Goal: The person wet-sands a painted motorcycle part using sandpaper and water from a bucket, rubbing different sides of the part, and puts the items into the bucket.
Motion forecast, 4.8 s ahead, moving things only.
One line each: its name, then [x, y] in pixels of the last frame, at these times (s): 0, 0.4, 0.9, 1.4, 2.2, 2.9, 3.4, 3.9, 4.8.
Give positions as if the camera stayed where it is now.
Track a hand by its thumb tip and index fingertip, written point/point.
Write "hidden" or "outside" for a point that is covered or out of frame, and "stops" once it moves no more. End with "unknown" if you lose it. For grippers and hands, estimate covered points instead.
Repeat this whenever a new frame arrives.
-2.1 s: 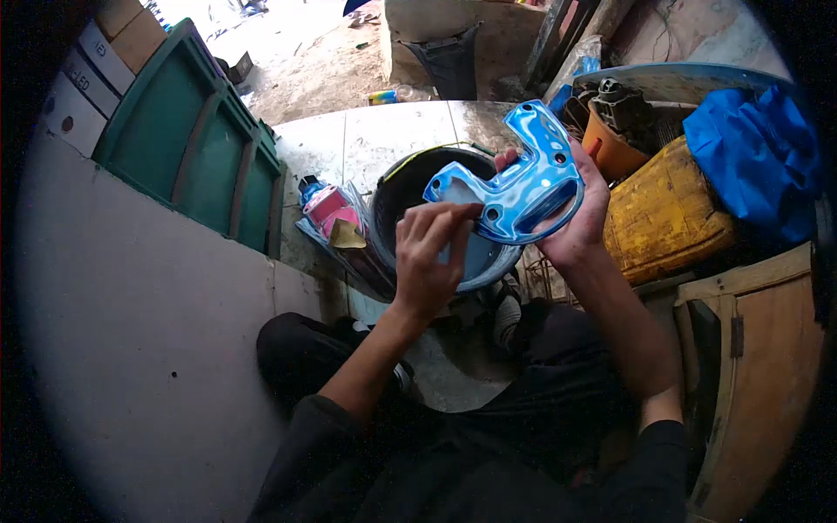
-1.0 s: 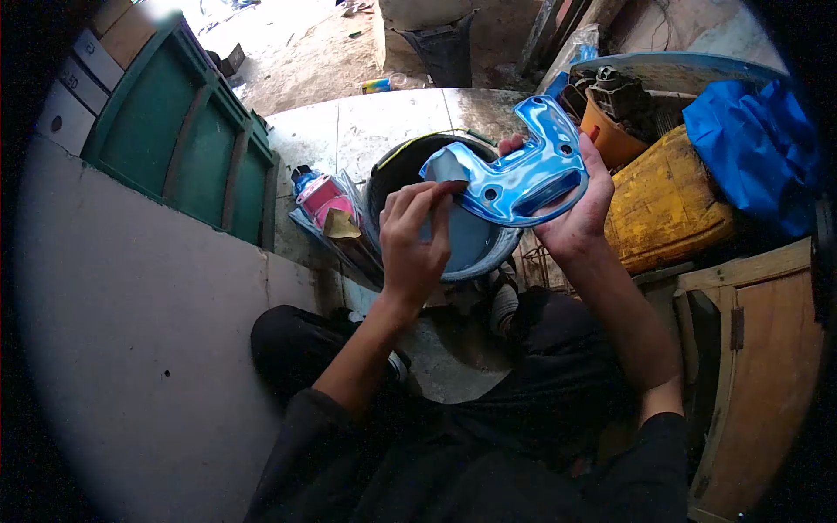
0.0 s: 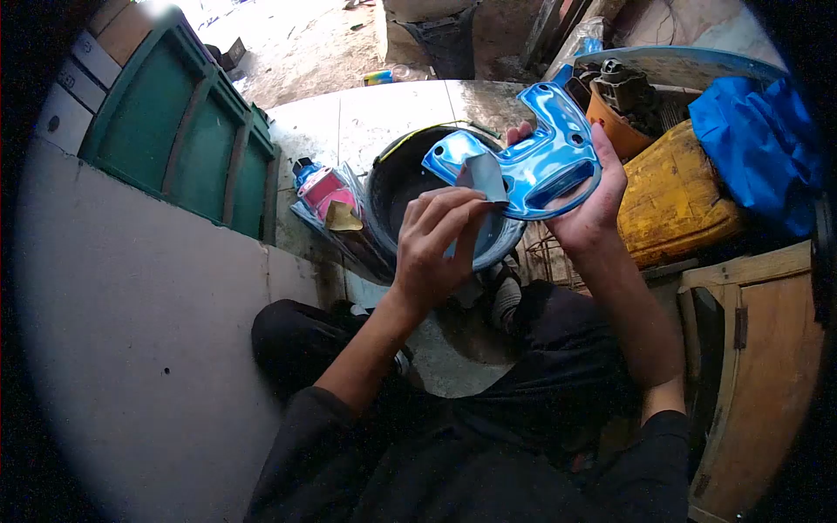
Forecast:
glossy blue motorcycle part: [535, 162] [537, 161] [536, 163] [531, 161] [535, 165] [538, 167] [522, 174] [535, 168] [524, 173]
gray sandpaper piece: [483, 178] [452, 161] [466, 170] [466, 168] [479, 179] [510, 201] [461, 174] [515, 201] [469, 176]
left hand: [470, 210]/[480, 199] [455, 198]/[458, 186] [460, 202]/[463, 188] [467, 210]/[469, 192] [472, 216]/[475, 198] [493, 236]/[501, 223] [471, 214]/[478, 197] [495, 235]/[505, 220] [484, 225]/[481, 197]
right hand: [596, 126]/[540, 115] [597, 126]/[540, 112] [596, 121]/[538, 111] [591, 122]/[535, 113] [584, 130]/[531, 119] stops

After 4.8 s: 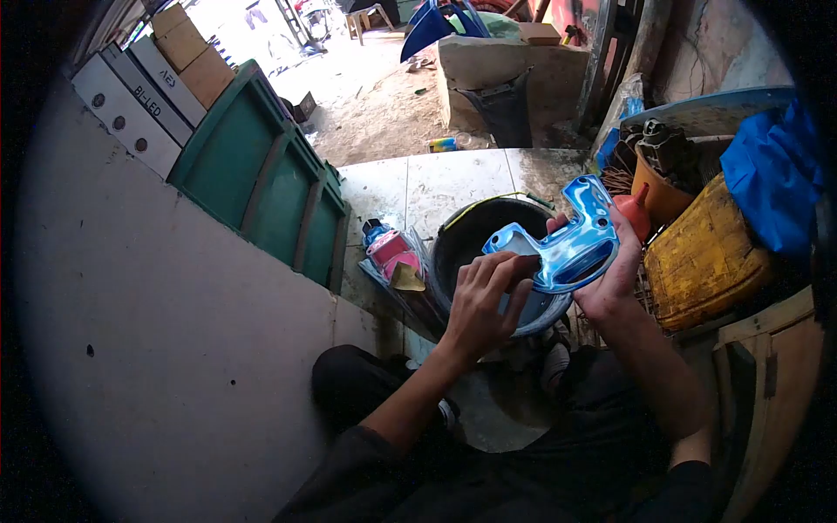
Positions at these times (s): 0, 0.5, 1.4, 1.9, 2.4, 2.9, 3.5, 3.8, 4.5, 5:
gray sandpaper piece: [519, 250] [545, 273] [531, 261] [521, 259] [538, 270] [516, 258] [516, 258] [526, 262] stops
left hand: [530, 293]/[529, 269] [548, 316]/[547, 286] [553, 316]/[537, 269] [523, 299]/[530, 274] [526, 296]/[535, 278] [524, 292]/[527, 273] [523, 281]/[528, 265] [530, 287]/[537, 274] stops

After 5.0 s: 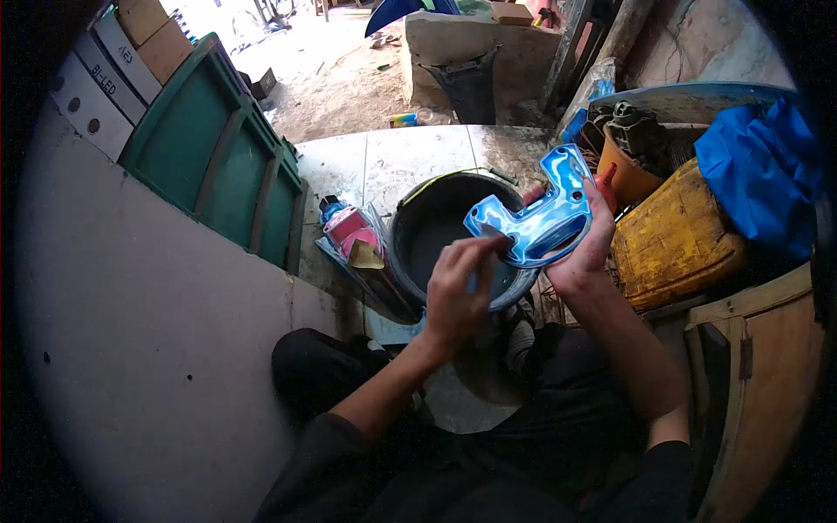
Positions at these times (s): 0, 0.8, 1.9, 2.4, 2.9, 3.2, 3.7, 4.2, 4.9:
gray sandpaper piece: [493, 234] [512, 252] [485, 231] [512, 249] [469, 228] [477, 226] [521, 255] [484, 233] [499, 240]
left hand: [497, 264]/[506, 250] [502, 271]/[508, 255] [493, 264]/[499, 245] [500, 271]/[507, 253] [486, 255]/[491, 240] [490, 260]/[496, 241] [509, 280]/[523, 264] [489, 258]/[497, 240] [495, 265]/[502, 247]

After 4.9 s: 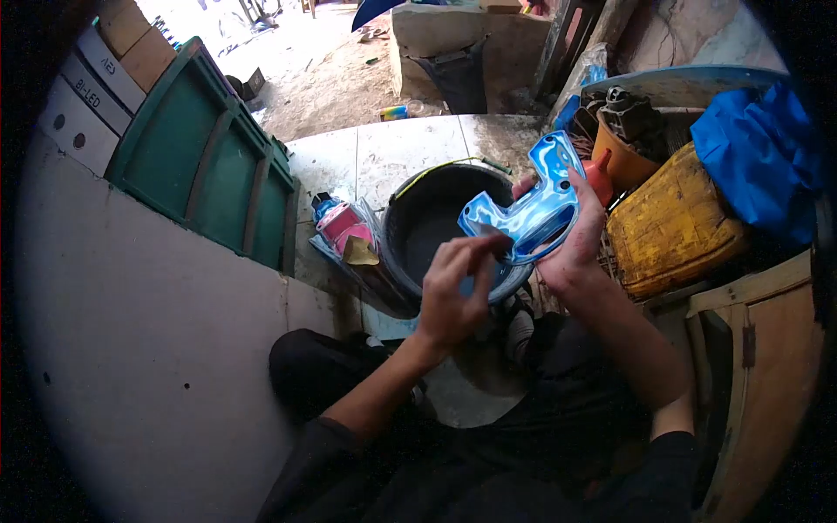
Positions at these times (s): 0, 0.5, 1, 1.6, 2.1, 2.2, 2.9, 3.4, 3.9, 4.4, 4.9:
gray sandpaper piece: [490, 233] [500, 240] [498, 239] [484, 226] [492, 221] [474, 215] [500, 223] [499, 219] [505, 229] [475, 215] [492, 228]
left hand: [487, 258]/[494, 240] [495, 267]/[507, 250] [492, 264]/[496, 243] [490, 261]/[493, 238] [500, 271]/[506, 239] [485, 256]/[483, 219] [504, 279]/[507, 235] [505, 284]/[512, 240] [509, 290]/[512, 243] [502, 281]/[493, 229] [500, 282]/[494, 231]
right hand: [572, 170]/[542, 170] [572, 168]/[542, 168] [578, 168]/[544, 168] [581, 168]/[545, 167] [584, 169]/[546, 168] [584, 170]/[547, 169] [581, 172]/[550, 170] [581, 173]/[548, 172] [581, 180]/[557, 180] [577, 183]/[558, 185] [567, 185]/[544, 189]

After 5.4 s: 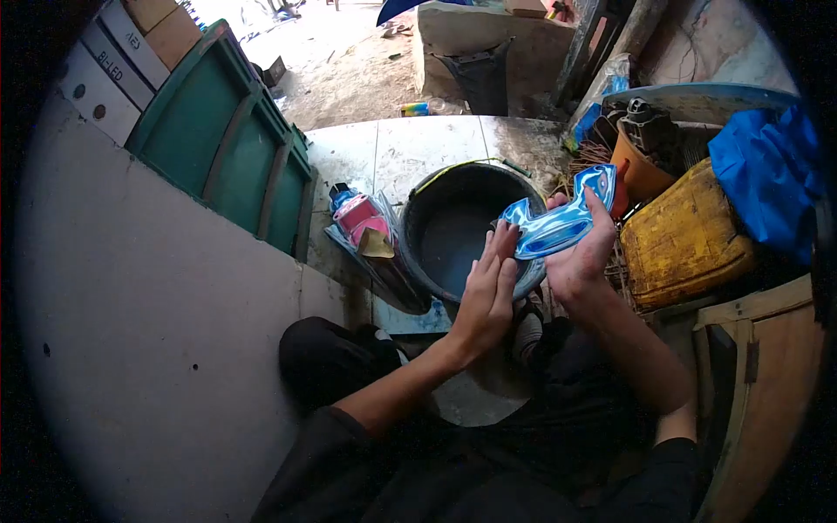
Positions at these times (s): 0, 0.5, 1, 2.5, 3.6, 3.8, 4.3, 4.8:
glossy blue motorcycle part: [556, 226] [548, 207] [555, 202] [547, 206] [541, 213] [546, 208] [545, 209] [537, 218]
gray sandpaper piece: [497, 225] [524, 223] [517, 218] [490, 196] [481, 197] [508, 212] [508, 224] [466, 197]
left hand: [521, 275]/[521, 229] [528, 284]/[533, 237] [512, 269]/[514, 226] [496, 246]/[500, 208] [497, 247]/[500, 209] [504, 260]/[517, 224] [520, 286]/[527, 240] [488, 248]/[493, 210]
right hand: [589, 190]/[569, 193] [603, 171]/[564, 165] [608, 173]/[567, 160] [613, 163]/[564, 153] [578, 176]/[545, 171] [585, 169]/[549, 167] [583, 173]/[547, 171] [579, 177]/[538, 178]

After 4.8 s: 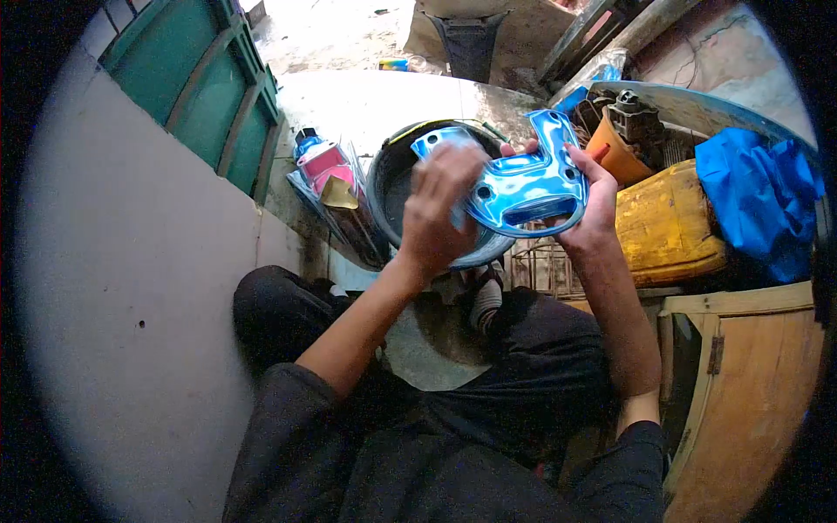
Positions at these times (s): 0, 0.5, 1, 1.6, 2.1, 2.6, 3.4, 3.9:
gray sandpaper piece: [456, 146] [436, 142] [480, 178] [459, 161] [475, 176] [438, 138] [481, 160] [494, 188]
left hand: [472, 203]/[486, 163] [476, 193]/[468, 159] [491, 224]/[499, 192] [493, 214]/[481, 176] [496, 222]/[487, 183] [484, 194]/[474, 155] [493, 211]/[509, 186] [499, 237]/[515, 198]
right hand: [575, 146]/[532, 140] [579, 146]/[538, 140] [576, 146]/[539, 142] [576, 147]/[538, 140] [581, 145]/[541, 143] [584, 144]/[545, 139] [578, 132]/[527, 128] [585, 132]/[543, 129]

